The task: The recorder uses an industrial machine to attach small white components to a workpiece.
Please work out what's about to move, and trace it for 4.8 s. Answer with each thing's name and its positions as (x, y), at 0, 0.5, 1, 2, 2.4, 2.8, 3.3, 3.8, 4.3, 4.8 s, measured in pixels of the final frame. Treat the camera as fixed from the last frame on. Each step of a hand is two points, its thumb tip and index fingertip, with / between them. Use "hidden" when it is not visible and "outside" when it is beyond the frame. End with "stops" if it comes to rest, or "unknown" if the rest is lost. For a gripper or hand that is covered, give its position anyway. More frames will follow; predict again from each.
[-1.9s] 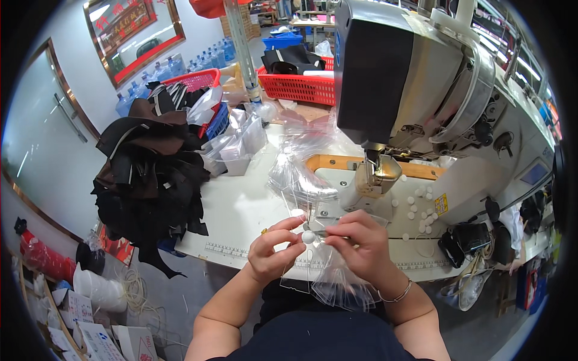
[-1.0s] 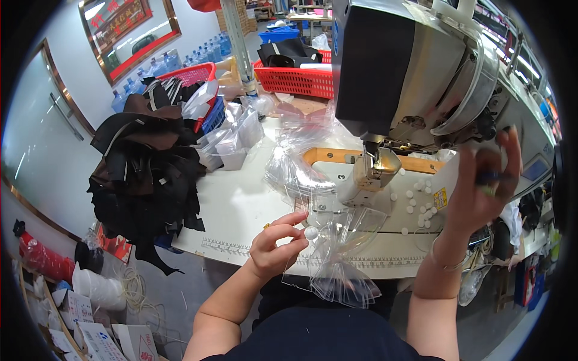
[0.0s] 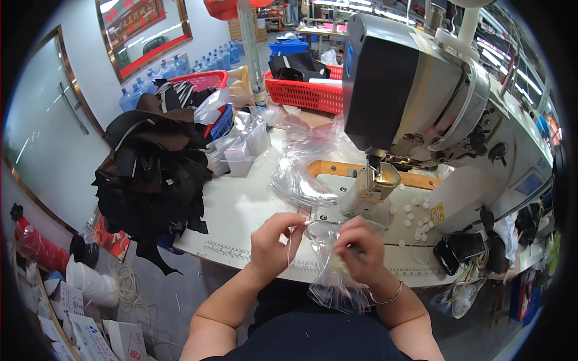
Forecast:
metal thread snips: (343, 255) (336, 238) (347, 241) (412, 270) (415, 270) (407, 237) (409, 204) (431, 243) (418, 235) (415, 247)
clear plastic strip with white disc: (303, 229) (307, 234) (279, 225) (281, 149) hidden hidden hidden hidden hidden hidden
small white disc: hidden hidden hidden hidden hidden hidden hidden (412, 238) (393, 230) (395, 239)
small white disc: hidden hidden hidden hidden hidden hidden hidden hidden (415, 228) (397, 242)
left hand: (301, 227)/(301, 219) (300, 232)/(305, 220) (272, 220)/(275, 204) (284, 151)/(275, 141) (298, 161)/(290, 140) (293, 230)/(289, 237) (326, 261)/(321, 260) (404, 244)/(408, 236) (391, 228)/(389, 233) (394, 238)/(391, 238)
right hand: (335, 246)/(338, 243) (318, 246)/(321, 239) (330, 242)/(333, 237) (402, 266)/(402, 268) (412, 261)/(411, 260) (403, 239)/(407, 237) (404, 209)/(408, 205) (411, 243)/(413, 235) (410, 227)/(413, 222) (399, 246)/(400, 242)

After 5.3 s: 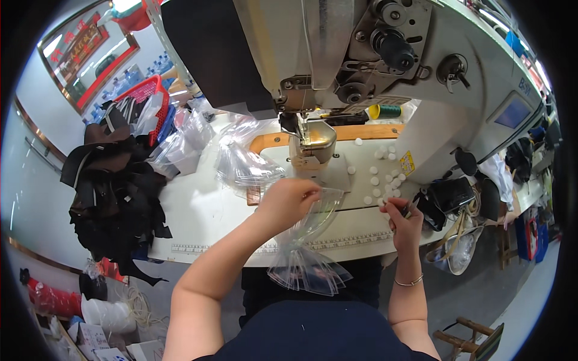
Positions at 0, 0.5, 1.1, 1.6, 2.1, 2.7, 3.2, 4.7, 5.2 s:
metal thread snips: (406, 209) (347, 194) (363, 226) (357, 232) (358, 228) (308, 217) (311, 212) (314, 219) (314, 220)
clear plastic strip: hidden (330, 210) (334, 233) (313, 259) (204, 228) (277, 231) (280, 228) stops
small white disc: hidden hidden hidden hidden (204, 227) (277, 233) (279, 229) stops
left hand: (316, 200)/(316, 192) (287, 218)/(281, 200) (291, 283)/(294, 270) (288, 283)/(297, 277) (189, 223)/(194, 211) (268, 244)/(270, 227) (274, 236)/(274, 223) (275, 234)/(277, 222) (275, 236)/(280, 227)
right hand: (389, 205)/(389, 202) (343, 194)/(341, 185) (354, 224)/(353, 218) (358, 228)/(355, 227) (349, 217)/(346, 215) (287, 232)/(286, 228) (286, 226)/(286, 226) (290, 233)/(291, 224) (292, 236)/(290, 227)

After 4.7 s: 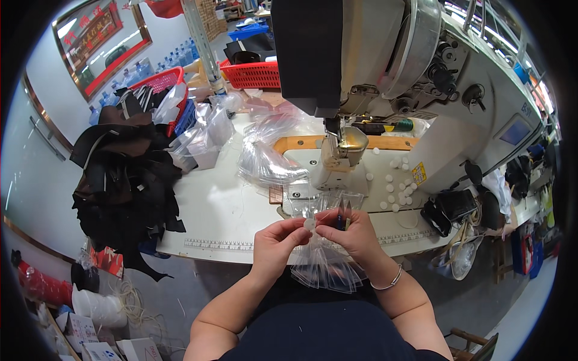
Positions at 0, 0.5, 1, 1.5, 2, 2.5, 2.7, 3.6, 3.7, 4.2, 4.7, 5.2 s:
metal thread snips: (342, 218) (343, 218) (343, 220) (341, 222) (377, 211) (358, 204) (354, 205) (367, 171) (373, 163) (363, 163) (365, 156) (371, 186)
clear plastic strip: (309, 225) (311, 227) (311, 230) (312, 228) (331, 211) (328, 202) (326, 207) (331, 154) (336, 150) (338, 150) (339, 151) (337, 158)
small white disc: (309, 224) (311, 227) (311, 229) (311, 227) hidden hidden hidden (331, 157) hidden hidden hidden hidden
left hand: (304, 231)/(305, 219) (304, 233)/(308, 225) (305, 232)/(306, 228) (304, 229)/(304, 228) (319, 215)/(317, 213) (322, 203)/(320, 201) (319, 206)/(317, 204) (324, 154)/(324, 156) (327, 145)/(327, 146) (328, 146)/(329, 139) stops
right hand: (320, 230)/(320, 221) (322, 233)/(319, 224) (321, 235)/(321, 227) (323, 227)/(321, 220) (368, 183)/(367, 181) (338, 206)/(340, 200) (333, 210)/(334, 208) (361, 156)/(356, 147) (371, 153)/(360, 142) (372, 154)/(361, 145) (372, 147)/(362, 138) (357, 183)/(356, 181)

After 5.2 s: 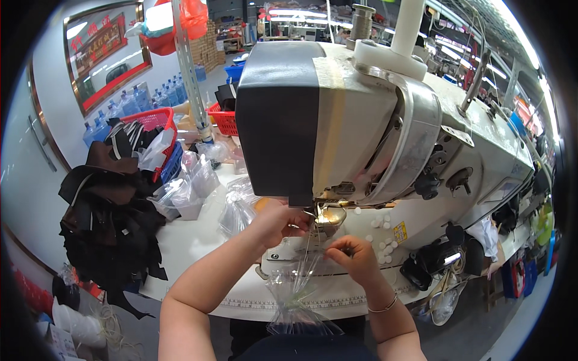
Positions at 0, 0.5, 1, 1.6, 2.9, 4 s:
metal thread snips: (348, 252) (384, 219) (370, 235) (348, 256) (352, 231) (331, 261)
left hand: (305, 211)/(308, 209) (304, 214)/(305, 217) (294, 213)/(289, 200) (315, 218)/(315, 202) (309, 216)/(307, 205) (307, 215)/(310, 216)
right hand: (333, 249)/(333, 247) (369, 217)/(367, 211) (374, 194)/(378, 192) (344, 241)/(337, 231) (353, 222)/(340, 210) (330, 242)/(327, 236)

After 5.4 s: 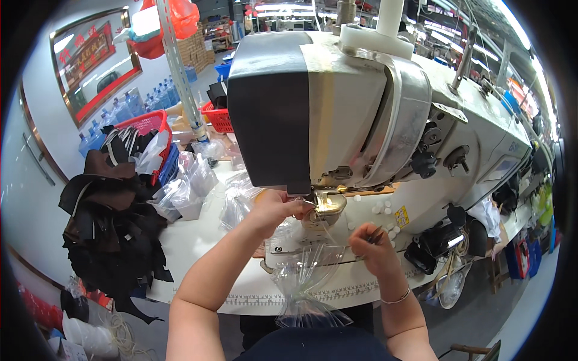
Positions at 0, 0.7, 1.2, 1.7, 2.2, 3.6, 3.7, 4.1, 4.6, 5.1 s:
metal thread snips: (373, 237) (375, 221) (366, 238) (381, 209) (374, 193) (256, 245) (252, 249) (265, 259) (282, 272) (277, 271)
clear plastic strip: (316, 212) (314, 211) (316, 211) (316, 212) (314, 211) (239, 246) (241, 253) (258, 258) (261, 277) (261, 275)
small white disc: hidden hidden hidden hidden hidden (238, 247) (241, 252) (250, 263) (261, 277) (262, 275)
left hand: (308, 206)/(308, 206) (303, 201)/(305, 201) (305, 209)/(303, 205) (302, 208)/(301, 207) (305, 208)/(304, 211) (231, 252)/(225, 236) (235, 258)/(229, 239) (255, 264)/(251, 257) (255, 278)/(265, 286) (255, 276)/(263, 283)
right hand: (354, 241)/(355, 240) (384, 191)/(380, 193) (344, 241)/(343, 242) (367, 207)/(366, 204) (365, 181)/(364, 181) (266, 258)/(267, 237) (261, 259)/(262, 241) (320, 251)/(317, 236) (290, 283)/(292, 267) (281, 276)/(284, 263)

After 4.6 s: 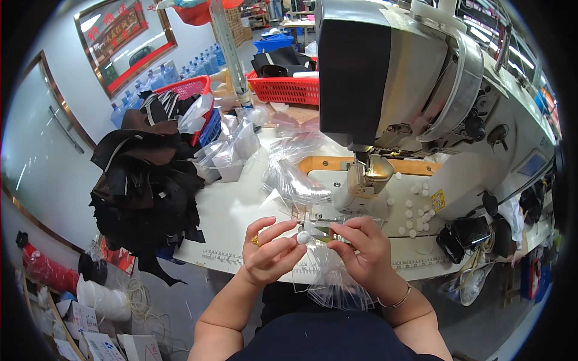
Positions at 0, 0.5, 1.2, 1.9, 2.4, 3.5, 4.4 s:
metal thread snips: (325, 234) (321, 232) (436, 241) (410, 216) (429, 231) (421, 248) (379, 231)
small white disc: hidden hidden hidden hidden (412, 242) (402, 231) hidden
left hand: (296, 239)/(306, 247) (295, 237)/(304, 244) (273, 154)/(264, 144) (383, 245)/(388, 238) (407, 240)/(407, 242) (401, 233)/(398, 239) (332, 236)/(330, 227)
right hand: (332, 246)/(337, 228) (323, 238)/(328, 224) (431, 230)/(429, 231) (407, 225)/(410, 221) (410, 247)/(415, 238) (408, 245)/(413, 242) (373, 232)/(376, 228)

